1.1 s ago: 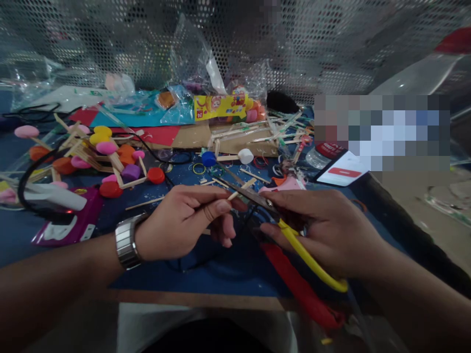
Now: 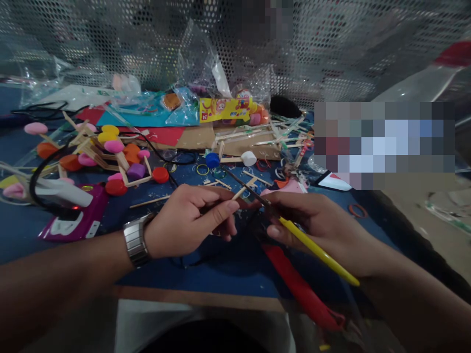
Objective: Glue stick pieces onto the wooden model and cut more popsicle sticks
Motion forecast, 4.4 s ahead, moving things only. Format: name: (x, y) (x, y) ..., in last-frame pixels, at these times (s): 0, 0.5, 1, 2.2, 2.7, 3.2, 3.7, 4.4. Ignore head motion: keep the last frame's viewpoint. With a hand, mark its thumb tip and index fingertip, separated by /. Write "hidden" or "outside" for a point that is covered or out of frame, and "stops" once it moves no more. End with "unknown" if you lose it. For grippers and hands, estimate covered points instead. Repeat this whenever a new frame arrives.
yellow-handled scissors: (286, 223) (287, 224) (284, 222) (295, 223) (299, 223) (299, 223) (305, 227) (300, 203)
thin wooden popsicle stick: (237, 195) (239, 195) (239, 194) (243, 197) (244, 197) (243, 197) (244, 203) (235, 186)
left hand: (240, 202)/(233, 233) (241, 204)/(234, 235) (239, 204)/(233, 235) (240, 203)/(228, 231) (240, 203)/(228, 231) (238, 201)/(229, 227) (238, 203)/(239, 222) (236, 191)/(239, 204)
right hand: (259, 234)/(253, 219) (261, 237)/(254, 223) (258, 232)/(250, 214) (268, 236)/(256, 229) (278, 236)/(256, 231) (279, 240)/(256, 231) (287, 246)/(260, 240) (277, 215)/(259, 203)

